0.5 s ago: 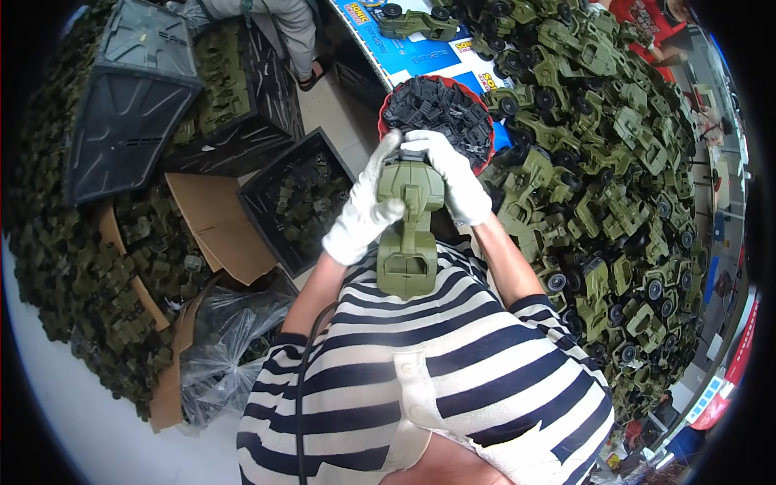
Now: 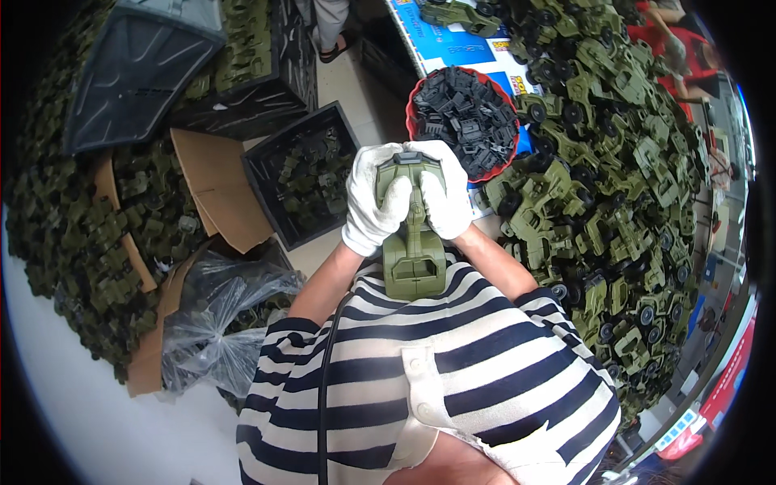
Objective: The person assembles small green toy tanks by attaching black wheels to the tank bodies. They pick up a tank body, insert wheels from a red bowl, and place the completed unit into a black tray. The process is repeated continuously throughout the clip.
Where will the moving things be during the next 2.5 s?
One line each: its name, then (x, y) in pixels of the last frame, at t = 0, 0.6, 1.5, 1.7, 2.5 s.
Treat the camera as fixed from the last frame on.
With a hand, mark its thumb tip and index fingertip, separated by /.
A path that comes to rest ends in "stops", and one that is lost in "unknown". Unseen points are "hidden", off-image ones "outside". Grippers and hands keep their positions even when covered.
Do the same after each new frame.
green toy military vehicle: (412, 224) (320, 199) hidden hidden hidden
green toy military vehicle: hidden hidden (555, 85) (576, 82) (384, 122)
left hand: (408, 180)/(393, 149) (329, 198)/(312, 186) (424, 83)/(422, 73) (434, 82)/(425, 64) (374, 114)/(381, 98)
right hand: (417, 177)/(414, 148) (370, 164)/(380, 137) (554, 93)/(560, 75) (592, 85)/(592, 79) (482, 140)/(466, 123)

